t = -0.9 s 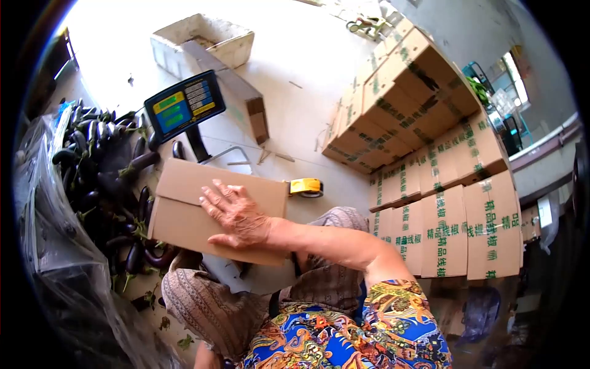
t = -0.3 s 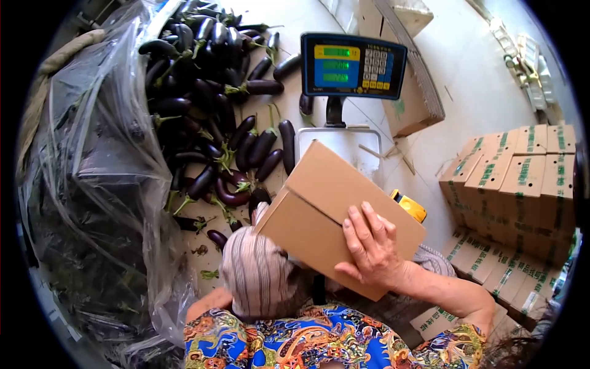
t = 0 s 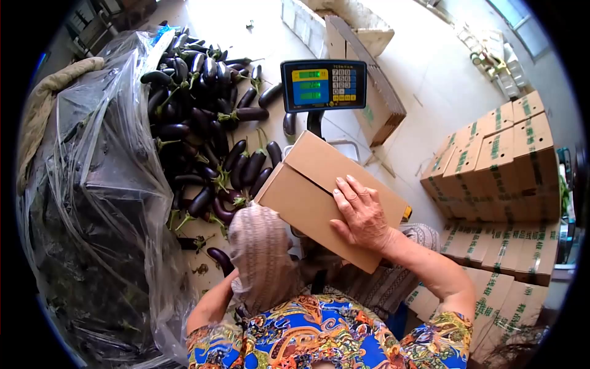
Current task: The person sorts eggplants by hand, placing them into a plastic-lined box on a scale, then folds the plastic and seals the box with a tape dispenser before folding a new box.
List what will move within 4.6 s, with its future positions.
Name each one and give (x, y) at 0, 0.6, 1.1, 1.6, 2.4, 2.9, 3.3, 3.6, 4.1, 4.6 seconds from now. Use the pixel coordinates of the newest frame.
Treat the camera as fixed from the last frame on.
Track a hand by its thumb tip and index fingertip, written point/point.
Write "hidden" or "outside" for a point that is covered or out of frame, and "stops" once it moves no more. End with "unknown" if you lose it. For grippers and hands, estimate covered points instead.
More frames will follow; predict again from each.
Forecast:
brown cardboard box with green print: (330, 200) (337, 184) (345, 220) (355, 229) (365, 154) (359, 148) (330, 139) stops
digital platform scale: (316, 127) (316, 127) (316, 127) (316, 127) (307, 94) (301, 89) stops
left hand: (267, 257)/(266, 260) (247, 188)/(248, 188) (284, 186)/(292, 192) (289, 175)/(296, 188) (277, 133)/(283, 138) (219, 222)/(221, 216) (216, 222)/(205, 195) (227, 229)/(199, 186) (236, 214)/(214, 174) (240, 205)/(208, 169)
right hand: (334, 221)/(338, 190) (339, 195)/(348, 163) (380, 121)/(407, 99) (380, 118)/(399, 115) (378, 102)/(395, 102) (405, 97)/(404, 94) (282, 182)/(274, 164) (234, 217)/(234, 214) (257, 217)/(255, 212) (251, 205)/(250, 204)

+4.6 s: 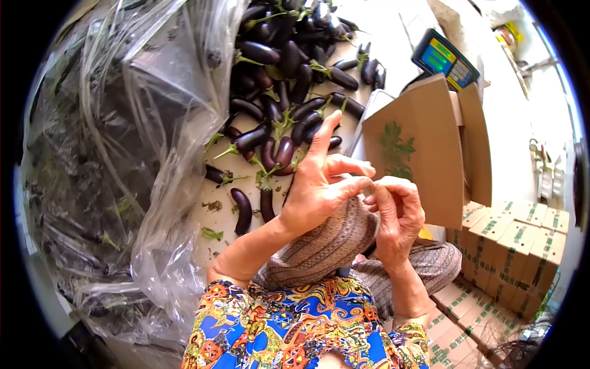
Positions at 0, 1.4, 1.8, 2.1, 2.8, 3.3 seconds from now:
dark purple eggplant: hidden (242, 269) (228, 273) stops
left hand: (365, 182)/(336, 120) (252, 275)/(231, 267) (233, 270)/(211, 267) (233, 271)/(212, 267) (224, 275)/(219, 259) (228, 274)/(207, 268)
right hand: (379, 190)/(380, 188) (344, 223)/(345, 225) (364, 250)/(365, 252) (371, 261)/(371, 261) (374, 266)/(375, 263) (373, 268)/(374, 264)

